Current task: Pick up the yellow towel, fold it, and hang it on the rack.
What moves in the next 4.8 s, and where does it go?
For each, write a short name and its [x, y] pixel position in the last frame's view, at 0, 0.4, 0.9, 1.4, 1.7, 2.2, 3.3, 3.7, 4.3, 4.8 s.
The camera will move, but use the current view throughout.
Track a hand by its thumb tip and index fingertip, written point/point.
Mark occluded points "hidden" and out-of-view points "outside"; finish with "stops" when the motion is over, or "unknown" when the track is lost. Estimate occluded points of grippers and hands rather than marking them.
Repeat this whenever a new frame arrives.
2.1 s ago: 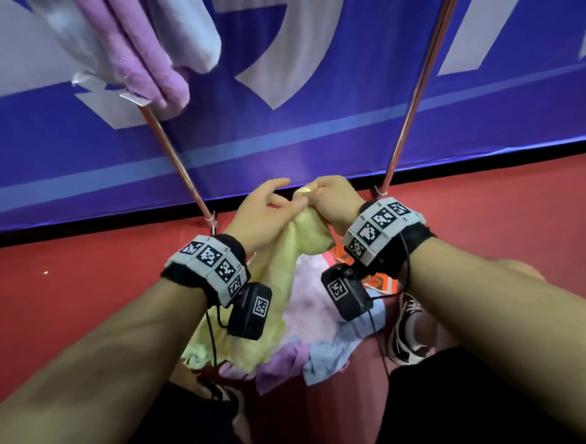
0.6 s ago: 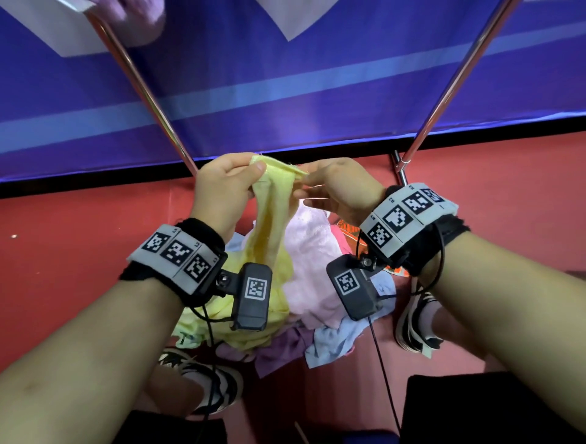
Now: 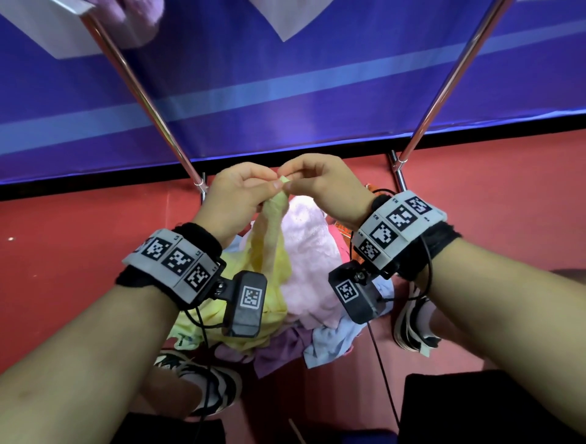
yellow towel: [269, 233] [271, 235] [275, 214] [263, 198] [283, 207] [262, 222] [267, 230] [270, 222] stops
left hand: [280, 184]/[278, 180] [277, 194]/[278, 171] [279, 205]/[281, 182] [250, 175]/[249, 162] [271, 206]/[280, 190] [274, 177]/[284, 167] [278, 188]/[289, 177] [269, 186]/[272, 181] [273, 181]/[276, 171] [278, 173]/[289, 159]
right hand: [287, 191]/[281, 177] [283, 188]/[279, 188] [306, 143]/[304, 140] [336, 140]/[334, 133] [362, 130]/[361, 125] [288, 193]/[286, 187] [284, 192]/[283, 187] [295, 175]/[296, 172] [298, 179]/[298, 173] [297, 174]/[293, 169]

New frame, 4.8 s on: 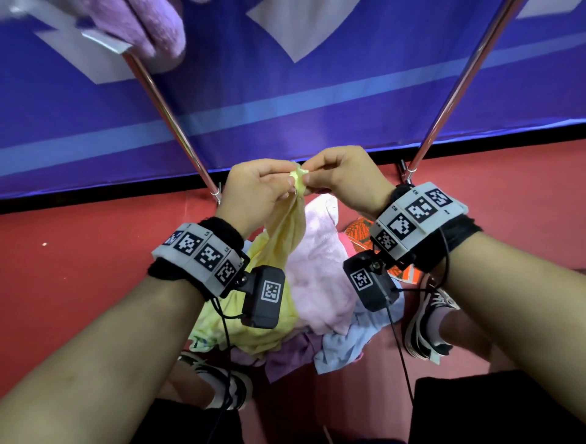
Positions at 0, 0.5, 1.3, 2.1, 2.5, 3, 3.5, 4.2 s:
yellow towel: [284, 229] [297, 197] hidden [283, 355] [380, 293] [449, 353] [395, 328] [320, 292]
left hand: [289, 182]/[299, 169] [316, 15]/outside unknown
right hand: [306, 182]/[302, 178] [334, 21]/[351, 0] unknown

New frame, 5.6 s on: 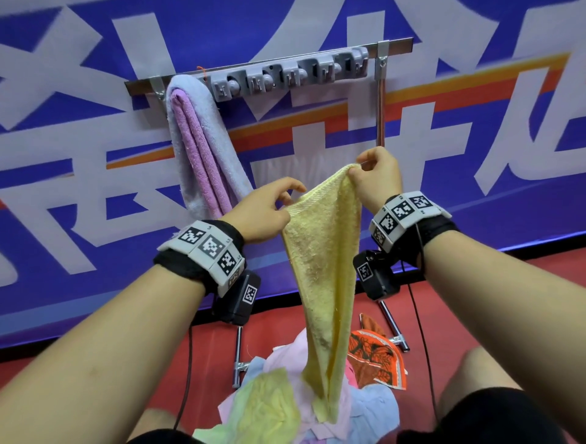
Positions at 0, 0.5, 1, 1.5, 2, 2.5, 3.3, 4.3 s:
yellow towel: [326, 270] [313, 274] [314, 275] [311, 271] [309, 278] [300, 283] [312, 284] [304, 276]
left hand: [285, 210]/[306, 192] [263, 232]/[303, 210] [270, 227]/[311, 210] [279, 216]/[303, 199] [268, 230]/[292, 197] [273, 212]/[289, 198] [292, 195]/[286, 177] [277, 181]/[280, 155]
right hand: [356, 164]/[357, 157] [330, 174]/[332, 164] [336, 172]/[336, 164] [335, 170]/[334, 163] [325, 179]/[323, 170] [297, 201]/[291, 196] [299, 193]/[296, 192] [303, 185]/[317, 151]

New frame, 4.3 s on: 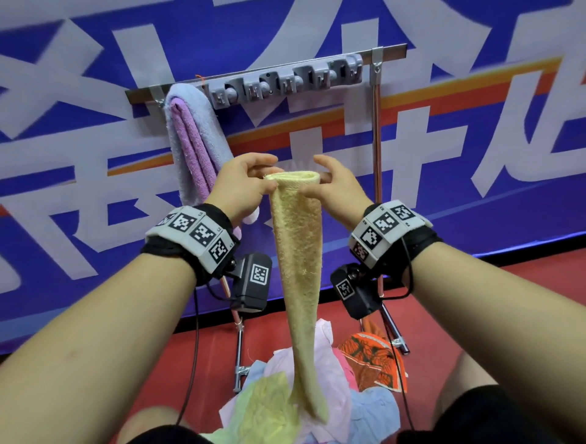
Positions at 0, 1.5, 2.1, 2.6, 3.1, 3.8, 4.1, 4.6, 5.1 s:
yellow towel: [300, 279] [290, 229] [293, 220] [283, 227] [295, 216] [282, 223] [274, 215] [286, 221] [290, 219]
left hand: [273, 187]/[276, 162] [270, 128]/[269, 99] [260, 130]/[275, 119] [248, 126]/[253, 109] [276, 162]/[258, 117] [265, 141]/[269, 120] [255, 132]/[260, 110] [266, 149]/[252, 134] [277, 170]/[283, 146]
right hand: [299, 190]/[312, 157] [292, 124]/[299, 106] [291, 137]/[305, 126] [288, 167]/[274, 158] [299, 136]/[282, 114] [297, 129]/[284, 109] [286, 165]/[273, 158] [289, 161]/[271, 145] [304, 146]/[293, 128]

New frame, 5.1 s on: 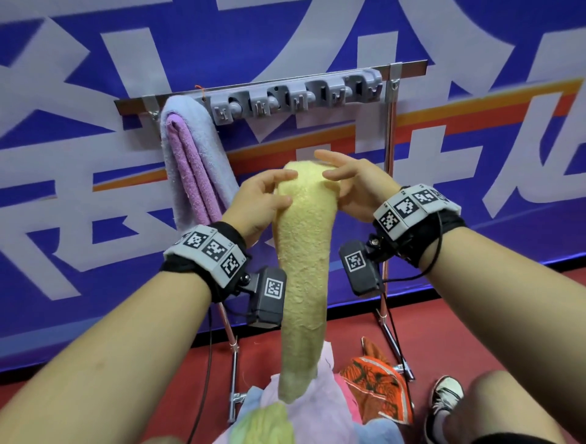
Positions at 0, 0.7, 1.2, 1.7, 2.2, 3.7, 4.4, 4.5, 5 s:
yellow towel: [304, 261] [285, 254] [300, 259] [312, 223] [297, 216] [227, 158] [240, 172] stops
left hand: [290, 204]/[297, 177] [267, 186]/[273, 158] [277, 171]/[273, 166] [297, 168]/[307, 184] [267, 147]/[280, 151] [205, 78]/[242, 105] [210, 101]/[219, 111] [208, 95]/[227, 105] [225, 82]/[230, 98]
right hand: [322, 179]/[309, 156] [303, 218]/[279, 210] [307, 200]/[288, 189] [324, 135]/[307, 142] [309, 121]/[295, 132] [240, 82]/[230, 96] [237, 110]/[239, 129] [236, 97]/[234, 112] [245, 103]/[239, 126]

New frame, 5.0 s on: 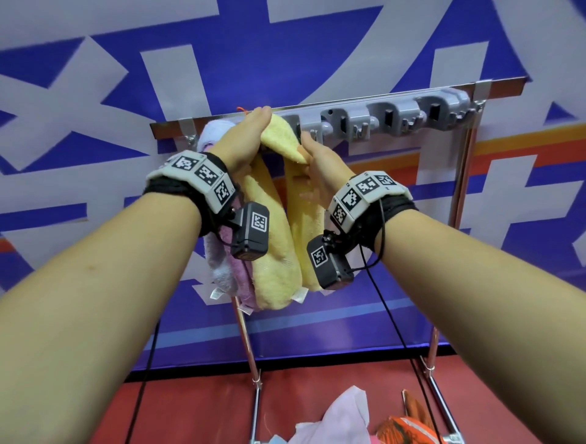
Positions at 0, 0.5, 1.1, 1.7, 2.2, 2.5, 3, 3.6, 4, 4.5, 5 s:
yellow towel: [282, 209] [280, 208] [284, 212] [298, 332] stops
left hand: [273, 108]/[277, 124] [252, 134]/[260, 165] [277, 194]/[279, 205] [314, 287]/[305, 273] [329, 372]/[321, 354] [307, 419]/[302, 406] outside outside outside [345, 430]/[344, 430] [337, 411]/[335, 396]
right hand: [296, 131]/[284, 156] [296, 147]/[285, 173] [311, 183]/[303, 207] [347, 297]/[341, 294] [361, 381]/[356, 377] [346, 423]/[343, 422] outside outside [328, 433]/[318, 435] [371, 380]/[364, 374] [389, 385]/[380, 376]

